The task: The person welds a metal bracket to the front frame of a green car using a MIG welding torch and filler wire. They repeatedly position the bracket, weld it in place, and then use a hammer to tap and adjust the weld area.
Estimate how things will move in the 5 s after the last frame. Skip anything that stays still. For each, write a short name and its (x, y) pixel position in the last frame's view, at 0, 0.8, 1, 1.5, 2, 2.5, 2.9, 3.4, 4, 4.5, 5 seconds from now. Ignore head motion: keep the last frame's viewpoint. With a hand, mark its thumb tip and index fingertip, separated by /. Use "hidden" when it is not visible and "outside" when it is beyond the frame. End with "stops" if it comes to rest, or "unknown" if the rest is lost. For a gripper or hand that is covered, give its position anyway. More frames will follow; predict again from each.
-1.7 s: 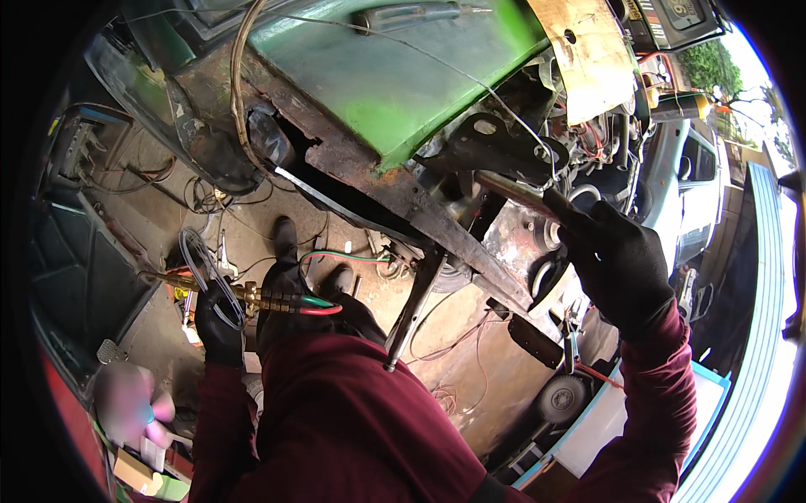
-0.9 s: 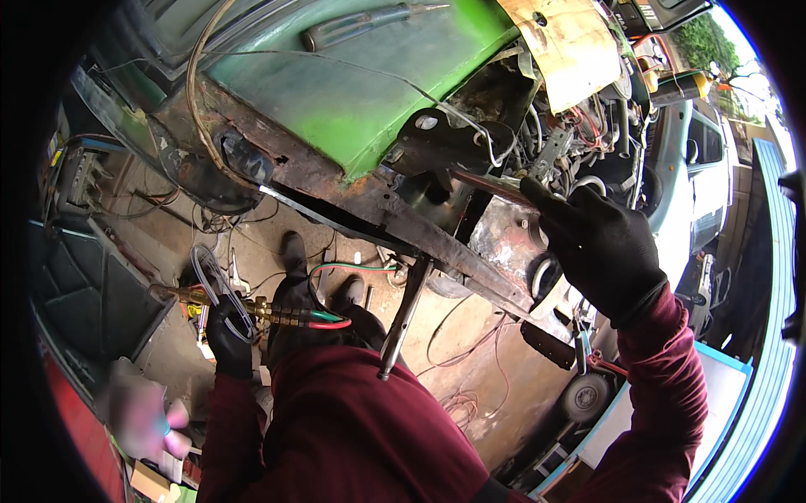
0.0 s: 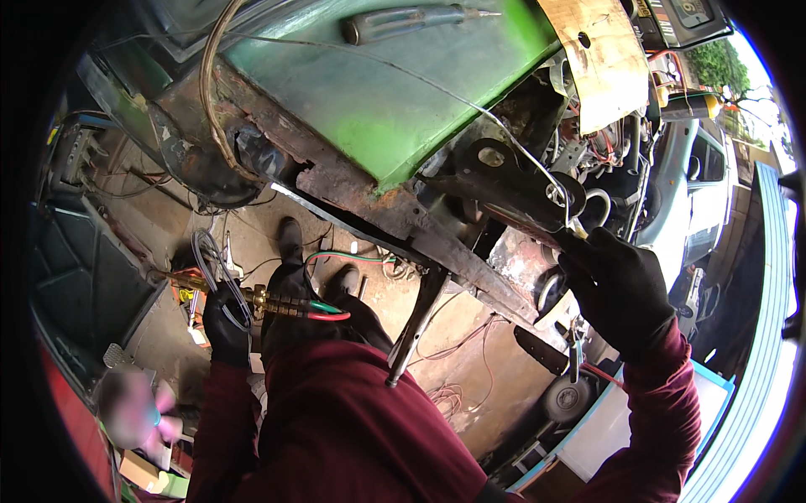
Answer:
metal hammer with rebar handle: (535, 231) (517, 251) (509, 253) (503, 236) (539, 247) (538, 325) (522, 311) (534, 304) (524, 290) (511, 299) (499, 299)
brass gas welding torch: (242, 294) (231, 289) (223, 282) (209, 281) (221, 284) (219, 285) (207, 288) (211, 289) (206, 295) (201, 301) (205, 303)
coil of filler wire: (220, 279) (207, 274) (207, 273) (213, 283) (211, 271) (197, 267) (186, 271) (192, 284) (189, 298) (189, 303) (192, 305)
left hand: (219, 292)/(226, 283) (206, 280)/(212, 270) (205, 279)/(208, 264) (205, 281)/(210, 267) (208, 278)/(214, 266) (195, 273)/(201, 277) (186, 276)/(187, 280) (191, 279)/(198, 280) (186, 286)/(184, 296) (184, 287)/(186, 292) (186, 293)/(191, 293)
right hand: (574, 263)/(559, 218) (564, 297)/(549, 250) (566, 304)/(548, 257) (564, 289)/(548, 241) (567, 298)/(572, 255) (534, 366)/(537, 333) (525, 354)/(524, 319) (538, 353)/(532, 313) (523, 363)/(526, 310) (515, 361)/(524, 304) (510, 367)/(504, 320)

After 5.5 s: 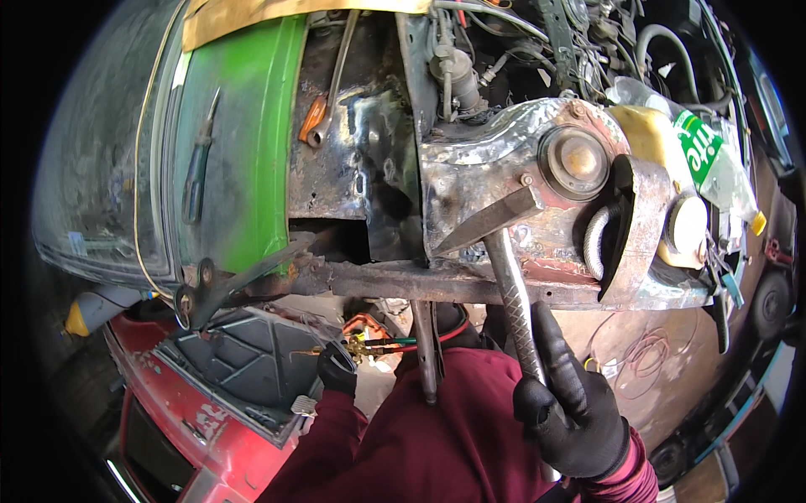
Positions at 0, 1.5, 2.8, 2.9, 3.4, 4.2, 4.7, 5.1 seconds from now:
metal hammer with rebar handle: (516, 308) (436, 227) (446, 267) (444, 263) (419, 248) (404, 226) (418, 222) (388, 232)
brass gas welding torch: (350, 348) (381, 344) (337, 349) (336, 348) (335, 345) (363, 344) (378, 345) (381, 344)
coil of filler wire: (339, 355) (371, 351) hidden hidden hidden hidden (369, 347) (372, 348)
left hand: (334, 351)/(339, 349) (374, 350)/(368, 342) (362, 350)/(363, 345) (365, 348)/(365, 344) (365, 347)/(366, 344) (358, 345)/(366, 340) (373, 347)/(371, 339) (371, 346)/(373, 340)
right hand: (544, 389)/(550, 307) (513, 288)/(438, 227) (553, 299)/(464, 240) (555, 298)/(470, 242) (540, 274)/(440, 229) (503, 248)/(407, 203) (511, 243)/(420, 188) (473, 262)/(382, 208)

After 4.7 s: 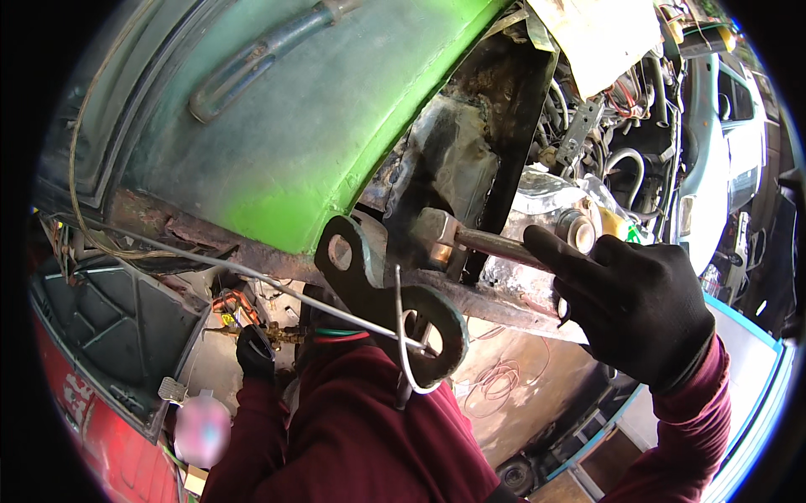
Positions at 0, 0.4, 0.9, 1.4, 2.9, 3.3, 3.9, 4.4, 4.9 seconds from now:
metal hammer with rebar handle: (510, 250) (504, 255) (497, 261) (495, 269) (551, 326) (550, 326) (530, 339) (562, 315) (559, 325)
brass gas welding torch: (267, 333) (268, 332) (265, 332) (219, 328) (271, 328) (270, 329) (270, 320) (259, 319) (247, 352)
coil of filler wire: (257, 334) (258, 336) (255, 336) hidden (255, 319) (255, 320) (254, 312) (241, 310) (235, 341)
left hand: (262, 335)/(259, 326) (258, 333)/(259, 327) (259, 334)/(256, 327) (250, 335)/(249, 330) (259, 325)/(263, 321) (260, 328)/(261, 321) (258, 322)/(256, 313) (249, 320)/(250, 314) (241, 351)/(247, 344)
right hand: (582, 289)/(550, 235) (574, 297)/(546, 244) (572, 301)/(541, 258) (580, 316)/(548, 261) (558, 365)/(566, 325) (544, 372)/(553, 330) (536, 374)/(537, 334) (549, 360)/(579, 319) (548, 358)/(596, 328)

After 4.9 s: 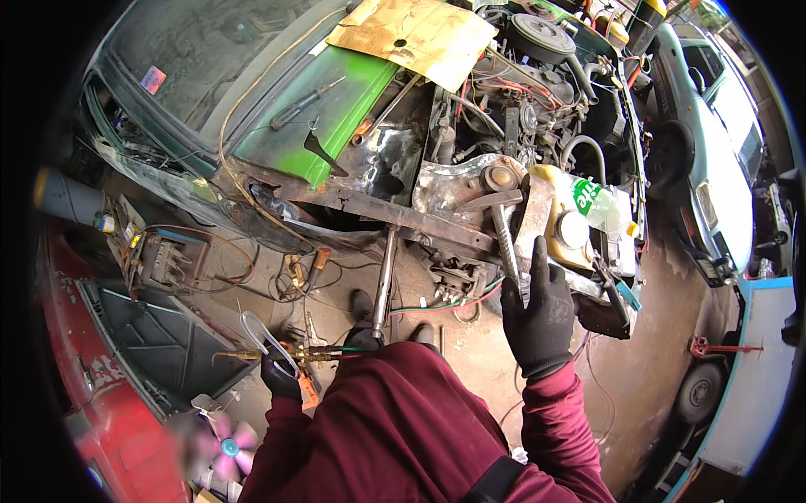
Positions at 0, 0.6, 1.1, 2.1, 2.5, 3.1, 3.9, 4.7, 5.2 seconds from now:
metal hammer with rebar handle: (508, 248) (510, 269) stops
brass gas welding torch: (280, 355) (263, 375) (260, 373) (621, 352) (634, 361) (619, 335) (615, 321) (600, 318) (588, 300)
coil of filler wire: (271, 345) (270, 353) (286, 371) (550, 232) (561, 201) (566, 230) stops
left hand: (274, 353)/(280, 348) (277, 378)/(283, 372) (285, 403)/(299, 394) (542, 255)/(546, 235) (547, 244)/(549, 217) (534, 194)/(524, 161) (367, 139)/(356, 124) (362, 133)/(350, 123) (392, 119)/(380, 109)
right hand: (511, 284)/(544, 240) (390, 407)/(383, 357) (335, 435)/(345, 370) (594, 425)/(589, 403) (605, 435)/(596, 414) (590, 419)/(586, 397) (595, 411)/(582, 388) (583, 407)/(576, 388) (581, 391)/(574, 367)

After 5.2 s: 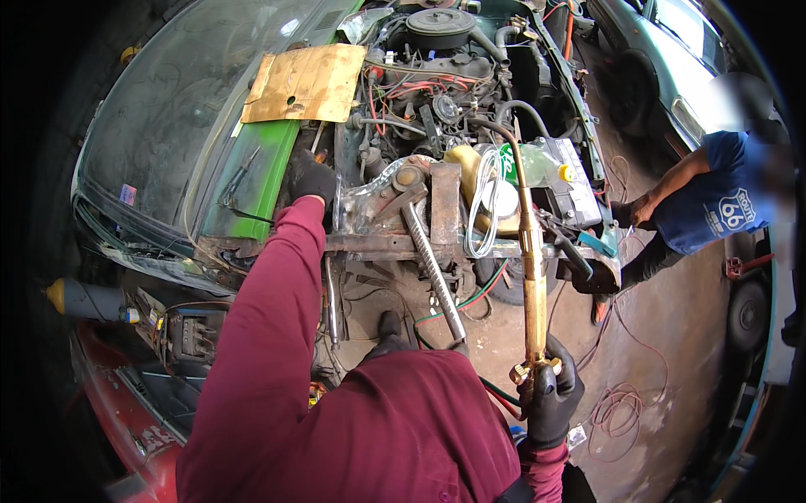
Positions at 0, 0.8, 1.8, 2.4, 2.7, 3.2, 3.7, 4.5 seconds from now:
brass gas welding torch: (533, 264) (416, 320) (403, 338) (420, 260) (321, 304) (311, 271) (344, 278) (306, 326)
orange lighter: hidden (306, 296) (272, 306) (291, 316) (306, 353) (249, 293) (233, 280) (283, 348)
left hand: (320, 161)/(310, 156) (293, 252)/(317, 251) (276, 281)/(283, 285) (324, 318)/(327, 309) (338, 372)/(346, 344) (265, 287)/(280, 274) (233, 273)/(247, 260) (302, 353)/(313, 330)
right hand: (547, 364)/(544, 339) (485, 395)/(487, 367) (475, 397)/(478, 368) (469, 385)/(476, 348) (390, 400)/(404, 347) (369, 396)/(368, 360) (391, 406)/(406, 372) (378, 425)/(363, 393)

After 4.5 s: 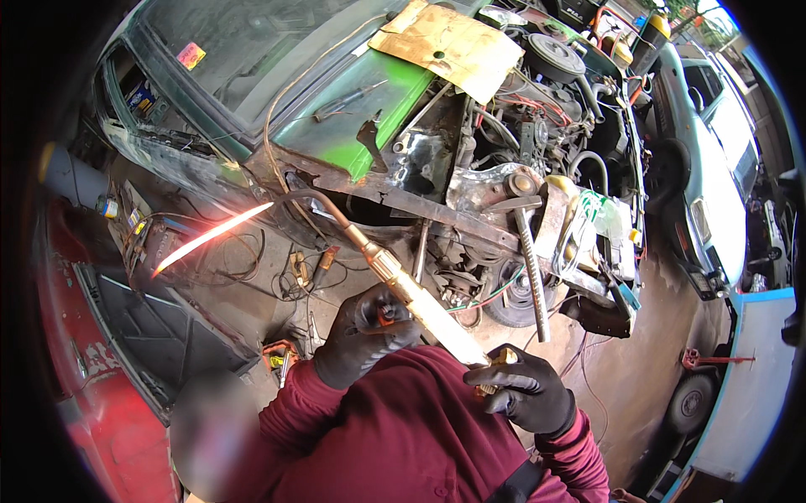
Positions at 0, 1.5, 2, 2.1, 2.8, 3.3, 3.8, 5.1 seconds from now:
brass gas welding torch: (413, 296) (651, 293) (667, 276) (668, 275) (657, 284) (654, 305) (657, 312) (636, 293)
coil of filler wire: (577, 231) (577, 231) (577, 231) (577, 231) (577, 231) (569, 212) (580, 185) (336, 307)
orange lighter: (388, 314) (400, 234) (316, 125) (315, 132) stops
left hand: (411, 326)/(415, 301) (399, 236)/(399, 227) (315, 144)/(308, 119) (316, 145)/(304, 121) (477, 241)/(481, 206) (552, 249)/(550, 233) (587, 198)/(565, 188) (361, 300)/(334, 291)
right hand: (479, 413)/(471, 379) (648, 367)/(631, 354) (651, 367)/(634, 354) (649, 367)/(632, 356) (655, 362)/(634, 348) (650, 385)/(631, 368) (652, 389)/(633, 372) (647, 368)/(631, 353)

